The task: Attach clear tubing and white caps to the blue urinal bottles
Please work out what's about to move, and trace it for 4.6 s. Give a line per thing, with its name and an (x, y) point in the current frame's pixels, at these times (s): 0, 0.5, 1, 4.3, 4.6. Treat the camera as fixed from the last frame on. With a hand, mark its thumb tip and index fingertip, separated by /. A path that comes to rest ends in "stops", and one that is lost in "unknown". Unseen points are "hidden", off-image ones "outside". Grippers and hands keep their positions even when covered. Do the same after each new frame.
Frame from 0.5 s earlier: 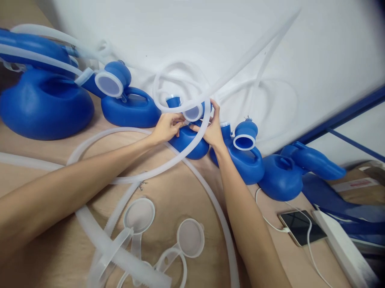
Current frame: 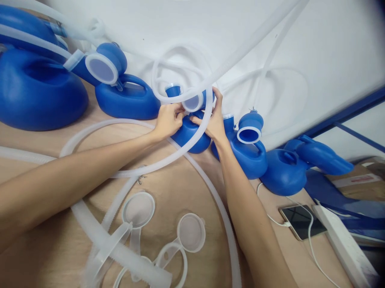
blue urinal bottle: (283, 173) (283, 173) (283, 173) (205, 178) (204, 178)
blue funnel receiver with handle: (322, 156) (322, 156) (322, 156) (237, 140) (239, 141)
white plastic ring: (134, 276) (134, 276) hidden hidden (159, 139)
blue urinal bottle: (192, 136) (190, 136) (193, 134) (195, 113) (195, 113)
blue funnel receiver with cap and tubing: (196, 98) (198, 99) (201, 98) (211, 89) (211, 89)
left hand: (182, 114)/(190, 113) (189, 115)/(189, 116) (193, 113)/(189, 112) unknown
right hand: (189, 113)/(210, 85) (191, 114)/(212, 84) (245, 121)/(244, 87) (221, 167)/(234, 116) (220, 167)/(235, 116)

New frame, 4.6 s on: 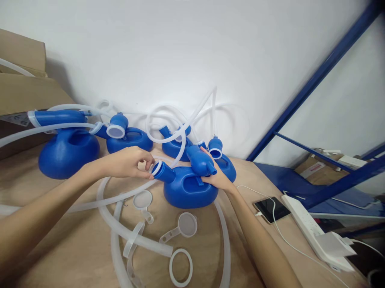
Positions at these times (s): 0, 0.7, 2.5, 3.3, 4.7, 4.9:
blue urinal bottle: (190, 189) (190, 188) (183, 194) stops
clear tubing with white connector cap: (100, 200) (100, 200) (100, 200) (100, 200) (51, 217) hidden
white plastic ring: (157, 168) (159, 170) (146, 176) stops
white plastic ring: (181, 267) (181, 267) (195, 266) (182, 149) (180, 151) (180, 151)
left hand: (155, 175)/(146, 170) (158, 179)/(165, 168) (189, 271)/(197, 260) (194, 151)/(190, 146) (140, 237)/(154, 220) (136, 191)/(159, 169)
right hand: (196, 178)/(199, 146) (197, 178)/(198, 146) (201, 178)/(194, 147) (210, 176)/(195, 150) (203, 171)/(196, 150) (210, 172)/(196, 147)

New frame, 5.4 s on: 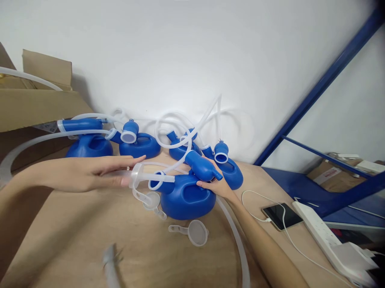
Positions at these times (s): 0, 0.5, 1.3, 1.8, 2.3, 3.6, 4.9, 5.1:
blue urinal bottle: (188, 198) (189, 193) (191, 193) (191, 192) stops
clear tubing with white connector cap: (120, 174) (123, 169) (107, 193) (113, 193) (109, 195) (109, 192) (114, 193) (114, 194)
left hand: (130, 178)/(140, 158) (143, 177)/(143, 165) (174, 187)/(165, 166) (172, 174)/(160, 170) (173, 170)/(164, 167) (180, 170)/(178, 168) stops
right hand: (197, 183)/(201, 155) (199, 178)/(206, 155) (198, 178)/(205, 158) (197, 177)/(206, 158) (197, 176)/(206, 157) stops

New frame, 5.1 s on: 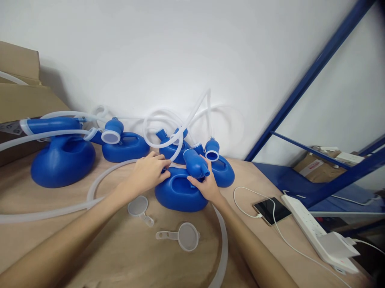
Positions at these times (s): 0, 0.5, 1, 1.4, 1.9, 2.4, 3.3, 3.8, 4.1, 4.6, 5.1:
blue urinal bottle: (181, 190) (181, 191) (181, 191) (182, 191) (181, 192) (181, 193) (182, 192) (182, 193) (183, 193) (192, 202) (192, 202)
clear tubing with white connector cap: (90, 203) (90, 203) (88, 202) (86, 197) (75, 198) (75, 198) hidden hidden (171, 206) (173, 287) outside
white plastic ring: (187, 152) (187, 152) (187, 152) (187, 152) (187, 152) (187, 152) (199, 152) hidden hidden hidden hidden
left hand: (168, 170)/(167, 169) (169, 169)/(166, 171) (168, 170)/(169, 168) (138, 177)/(154, 156) (109, 174)/(107, 156) (158, 251)/(175, 227) unknown

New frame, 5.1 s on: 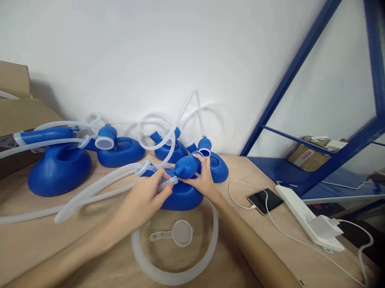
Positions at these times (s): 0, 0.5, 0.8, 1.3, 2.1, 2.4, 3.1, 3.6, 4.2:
blue funnel receiver with handle: (187, 166) (187, 167) (190, 168) (195, 166) (193, 164) (198, 158) (202, 155) (197, 156) (196, 157)
clear tubing with white connector cap: (170, 278) (175, 280) (177, 280) (188, 271) (188, 265) (186, 268) (174, 273) (174, 273) (174, 269)
left hand: (173, 179)/(170, 183) (175, 176)/(172, 180) (178, 174)/(173, 180) (183, 174)/(176, 178) (183, 173)/(178, 173) (183, 167)/(177, 158) (177, 163)/(181, 170) (180, 165)/(176, 180) (177, 164)/(178, 178)
right hand: (179, 179)/(192, 154) (182, 182)/(193, 156) (199, 158)/(197, 160) (198, 158)/(201, 160) (197, 158)/(200, 160) (202, 151)/(205, 151) (210, 147)/(212, 149) (204, 153)/(207, 154) (202, 155)/(206, 155)

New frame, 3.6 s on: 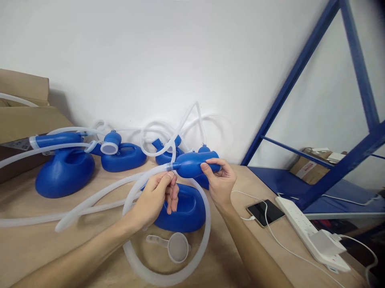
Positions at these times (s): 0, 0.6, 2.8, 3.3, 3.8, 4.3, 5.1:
blue funnel receiver with handle: (194, 164) (194, 165) (194, 179) (203, 179) (186, 203) (181, 179) (167, 168)
clear tubing with white connector cap: (167, 280) (166, 277) (203, 250) (235, 251) (246, 257) (259, 203) (269, 189)
white plastic ring: hidden hidden (193, 160) (195, 154) (164, 171) hidden hidden
translucent white cap with strap: hidden hidden hidden hidden (159, 173) (153, 170) (141, 158)
right hand: (201, 161)/(204, 162) (199, 163)/(203, 163) (194, 160)/(189, 161) (201, 154)/(182, 169) unknown

